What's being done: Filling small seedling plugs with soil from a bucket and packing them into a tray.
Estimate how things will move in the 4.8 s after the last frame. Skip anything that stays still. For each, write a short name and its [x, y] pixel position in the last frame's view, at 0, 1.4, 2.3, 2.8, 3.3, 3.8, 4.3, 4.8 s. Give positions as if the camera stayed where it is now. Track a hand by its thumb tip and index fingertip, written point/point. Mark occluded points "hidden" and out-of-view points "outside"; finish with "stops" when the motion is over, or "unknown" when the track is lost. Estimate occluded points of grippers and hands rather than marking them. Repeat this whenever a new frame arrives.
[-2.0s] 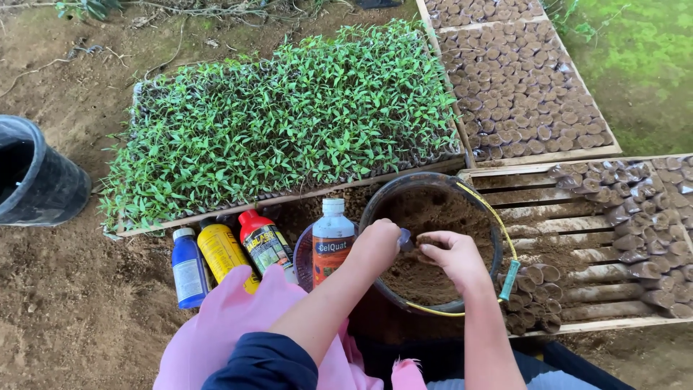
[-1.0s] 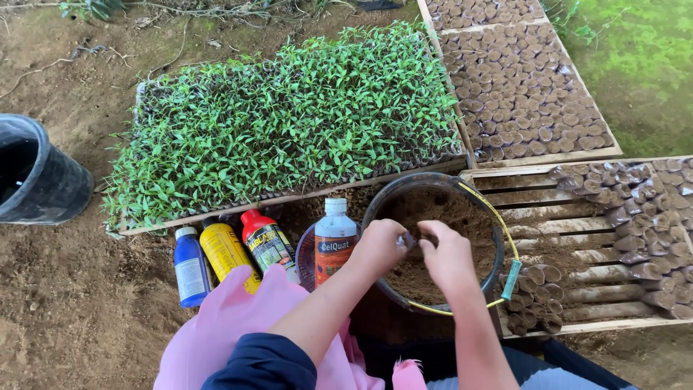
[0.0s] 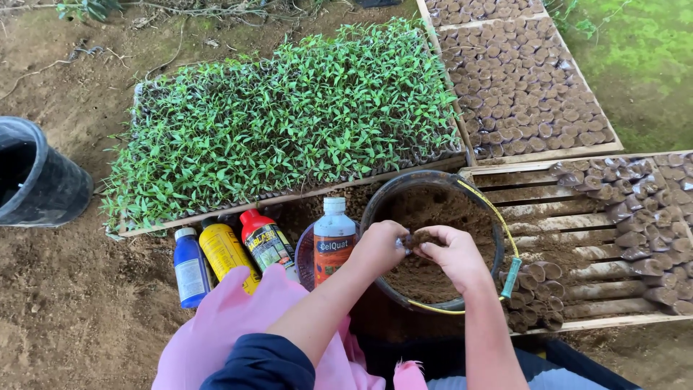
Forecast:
right hand: [422, 245]/[417, 230] [411, 245]/[411, 244] [415, 244]/[411, 249] [391, 269]/[393, 257] [423, 259]/[414, 244] [419, 244]/[409, 232] [404, 273]/[420, 263] [418, 251]/[415, 245]

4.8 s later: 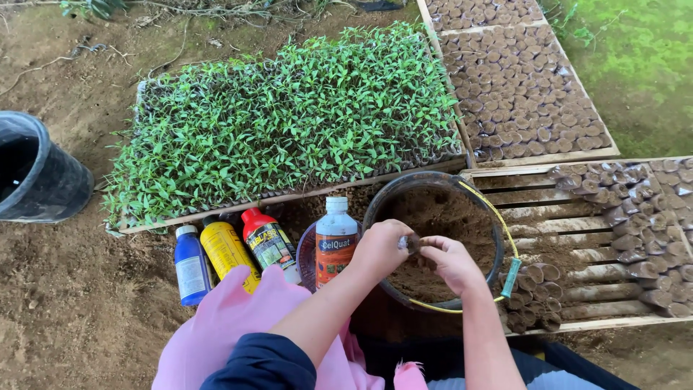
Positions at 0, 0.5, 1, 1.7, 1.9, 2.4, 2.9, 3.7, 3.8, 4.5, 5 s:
left hand: [403, 249]/[412, 236] [404, 251]/[413, 237] [407, 252]/[414, 240] [406, 248]/[412, 235] [405, 248]/[412, 237] [407, 251]/[414, 240] [408, 251]/[417, 240] [407, 259]/[417, 249] [408, 260]/[418, 250] [405, 256]/[417, 245] [410, 258]/[420, 243]
right hand: [419, 250]/[416, 245] [423, 247]/[426, 235] [424, 246]/[417, 232] [411, 278]/[412, 273] [427, 279]/[424, 275] [433, 253]/[429, 237] [434, 244]/[425, 233] [443, 226]/[445, 211] [439, 244]/[443, 233] [429, 258]/[425, 244] [429, 248]/[418, 239]

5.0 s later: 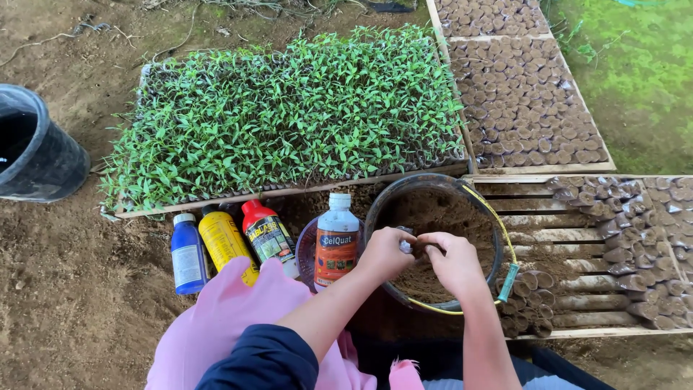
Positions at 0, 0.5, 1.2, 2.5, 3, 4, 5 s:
small soil-filled plastic seedling bag: [417, 247] [418, 244] [421, 246] [424, 242] [411, 229] [422, 243] [411, 235]
bunch of empty clear plastic bags: [405, 247] [405, 241] [410, 249] [406, 244] [393, 234] [405, 246] [395, 240]
left hand: [409, 257]/[420, 243] [417, 252]/[420, 234] [422, 261]/[430, 231] [421, 250]/[422, 239] [413, 243]/[410, 227] [421, 256]/[421, 246] [415, 246]/[410, 237]
right hand: [428, 248]/[418, 239] [420, 238]/[416, 235] [425, 248]/[436, 224] [439, 232]/[446, 233] [405, 269]/[416, 266] [444, 245]/[428, 234] [411, 276]/[405, 269]

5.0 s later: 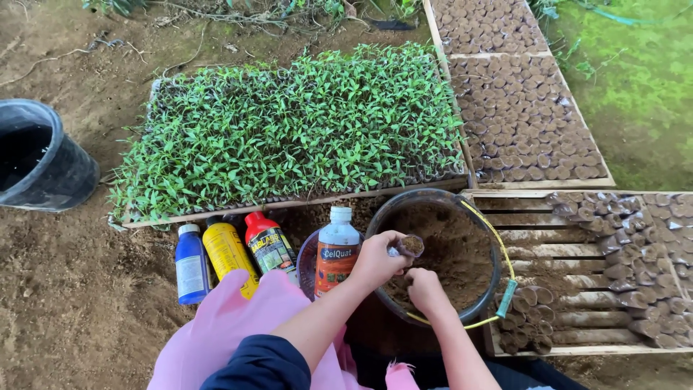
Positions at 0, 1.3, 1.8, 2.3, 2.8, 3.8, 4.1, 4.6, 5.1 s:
right hand: [410, 287]/[405, 280] [429, 244]/[433, 228] [408, 252]/[414, 235] [425, 239]/[419, 230] [403, 285]/[406, 275] [434, 254]/[418, 235] [437, 241]/[429, 224] [429, 235]/[429, 228] [414, 247]/[423, 229]

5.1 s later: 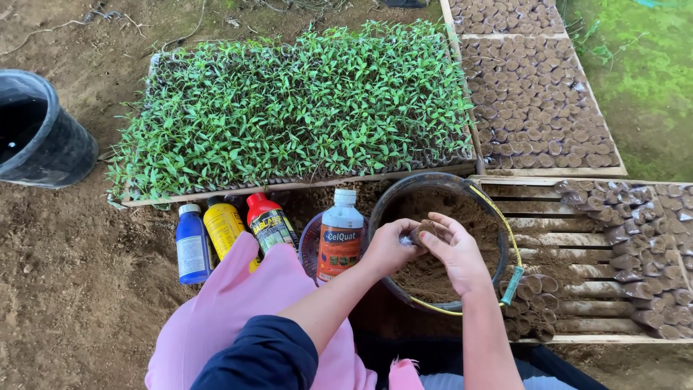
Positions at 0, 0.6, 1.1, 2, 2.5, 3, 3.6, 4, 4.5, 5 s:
right hand: [420, 234]/[430, 215] [424, 227]/[432, 217] [423, 233]/[430, 220] [406, 230]/[414, 213] [406, 239]/[409, 219] [429, 232]/[418, 226] [423, 229]/[418, 226] [417, 228]/[413, 224] [411, 229]/[411, 219] [418, 229]/[414, 218]

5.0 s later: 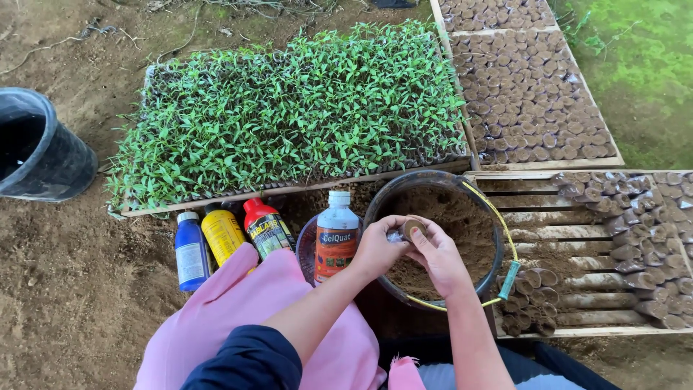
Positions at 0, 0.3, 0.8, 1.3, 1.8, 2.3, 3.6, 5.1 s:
small soil-filled plastic seedling bag: [412, 231] [410, 230] [410, 233] [414, 235] [433, 239] [550, 258] [499, 267] hidden
bunch of empty clear plastic bags: [394, 236] [393, 235] [392, 237] [399, 239] [418, 240] [437, 248] [440, 266] [412, 249]
small clear plastic seedling bag: hidden hidden hidden hidden hidden [389, 229] [389, 229] [424, 237]
left hand: [412, 245]/[414, 223] [412, 244]/[414, 222] [411, 246]/[416, 222] [416, 247]/[419, 224] [435, 245]/[440, 225] [463, 257]/[466, 244] [455, 279]/[460, 266] [412, 237]/[427, 261]
right hand: [412, 227]/[408, 217] [412, 229]/[409, 217] [418, 227]/[411, 218] [423, 224]/[415, 220] [433, 230]/[431, 223] [536, 247]/[554, 240] [509, 267]/[492, 261] [448, 235]/[443, 232]

